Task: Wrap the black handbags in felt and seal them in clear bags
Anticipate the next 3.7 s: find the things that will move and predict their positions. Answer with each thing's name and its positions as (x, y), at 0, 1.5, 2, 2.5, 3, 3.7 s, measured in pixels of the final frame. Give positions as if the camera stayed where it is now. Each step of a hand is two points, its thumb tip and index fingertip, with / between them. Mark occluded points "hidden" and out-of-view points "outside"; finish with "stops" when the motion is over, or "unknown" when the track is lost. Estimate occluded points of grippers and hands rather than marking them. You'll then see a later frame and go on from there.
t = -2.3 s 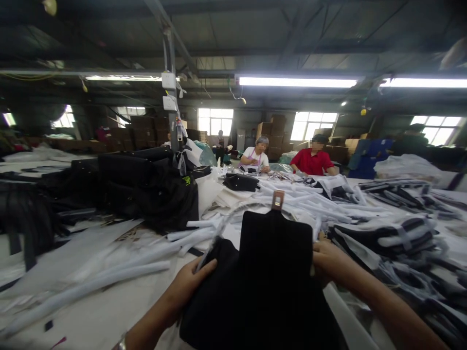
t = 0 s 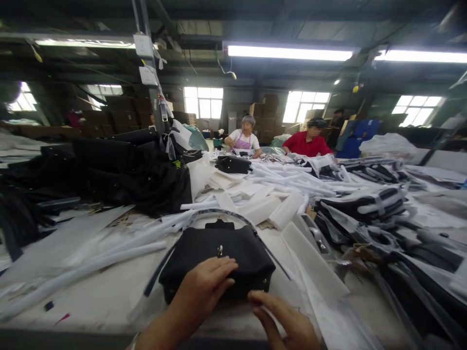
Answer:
black handbag: (219, 258) (230, 300) (224, 299) (227, 286) (233, 279) (233, 279)
left hand: (228, 284)/(239, 270) (242, 271)/(243, 273) (241, 264)/(243, 271) (148, 291)/(140, 294) outside (224, 311)/(239, 266)
right hand: (254, 316)/(245, 297) (258, 294)/(248, 275) (260, 295)/(249, 273) (260, 294)/(248, 275) (260, 304)/(248, 272) (259, 292)/(244, 259)

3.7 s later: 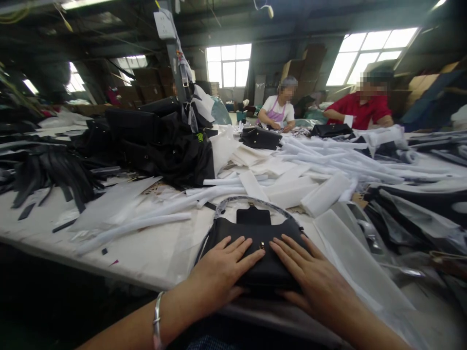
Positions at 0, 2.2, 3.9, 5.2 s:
thin white felt sheet: hidden (279, 170) (254, 250) (257, 244)
left hand: (247, 290)/(265, 251) (251, 277)/(264, 271) (275, 286)/(291, 274) (250, 257)/(258, 248)
right hand: (286, 280)/(271, 245) (255, 206)/(244, 200) (255, 273)/(243, 250) (271, 260)/(257, 254)

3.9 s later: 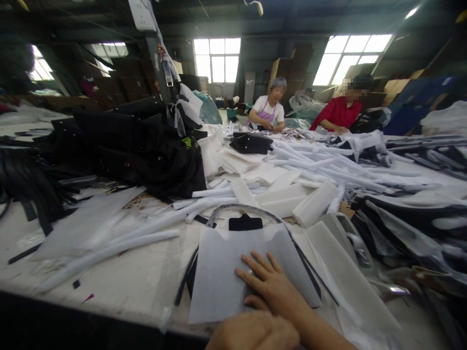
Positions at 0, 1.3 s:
left hand: (270, 322)/(286, 306) (243, 283)/(251, 271)
right hand: (248, 299)/(235, 274) (264, 283)/(250, 277)

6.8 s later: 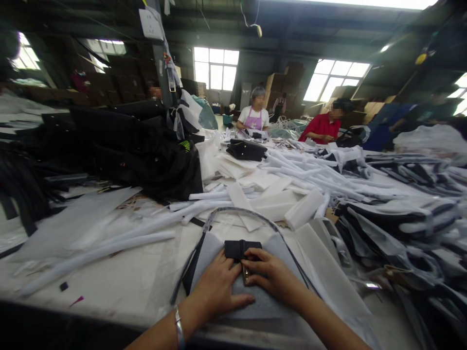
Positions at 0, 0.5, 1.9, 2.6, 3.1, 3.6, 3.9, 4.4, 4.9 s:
left hand: (253, 303)/(250, 264) (246, 295)/(252, 284) (251, 266)/(245, 263) (246, 269)/(252, 267) (250, 300)/(250, 302) unknown
right hand: (247, 282)/(239, 264) (248, 283)/(241, 263) (249, 286)/(243, 246) (251, 288)/(245, 247) (249, 293)/(243, 249) (249, 285)/(242, 255) (249, 284)/(243, 256) (250, 287)/(242, 258) (253, 274)/(242, 273)

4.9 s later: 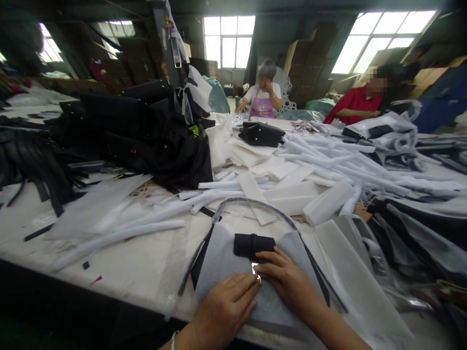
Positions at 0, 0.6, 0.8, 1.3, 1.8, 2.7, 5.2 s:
white rectangular foam pad: (354, 272) (354, 272) (354, 272) (354, 272) (354, 270) (250, 268) hidden
left hand: (252, 301)/(264, 283) (251, 299)/(264, 282) (251, 298)/(263, 282) (258, 301)/(262, 280) (251, 295)/(260, 276) (249, 299)/(251, 294) unknown
right hand: (265, 272)/(253, 270) (254, 271)/(256, 276) (257, 277)/(256, 269) (267, 302)/(259, 264) (365, 271)/(358, 258) (273, 286)/(254, 273) (298, 150)/(290, 156)

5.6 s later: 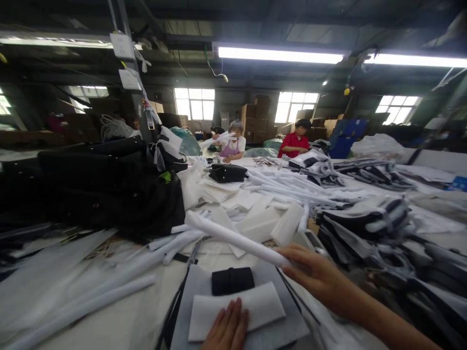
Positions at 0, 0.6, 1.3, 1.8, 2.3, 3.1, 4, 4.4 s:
black handbag: (235, 306) (241, 322) (236, 315) stops
white rectangular foam pad: (237, 311) (251, 322) (240, 316) (239, 318) stops
white foam tube: (244, 243) outside outside outside stops
left hand: (232, 331)/(248, 316) (229, 339)/(254, 314) (223, 344)/(249, 312) (231, 334)/(248, 314) (224, 332)/(251, 317) outside/(249, 313) outside/(254, 317) outside/(254, 318)
right hand: (283, 267)/(271, 254) outside outside (286, 347)/(266, 330) (312, 332)/(303, 322) unknown

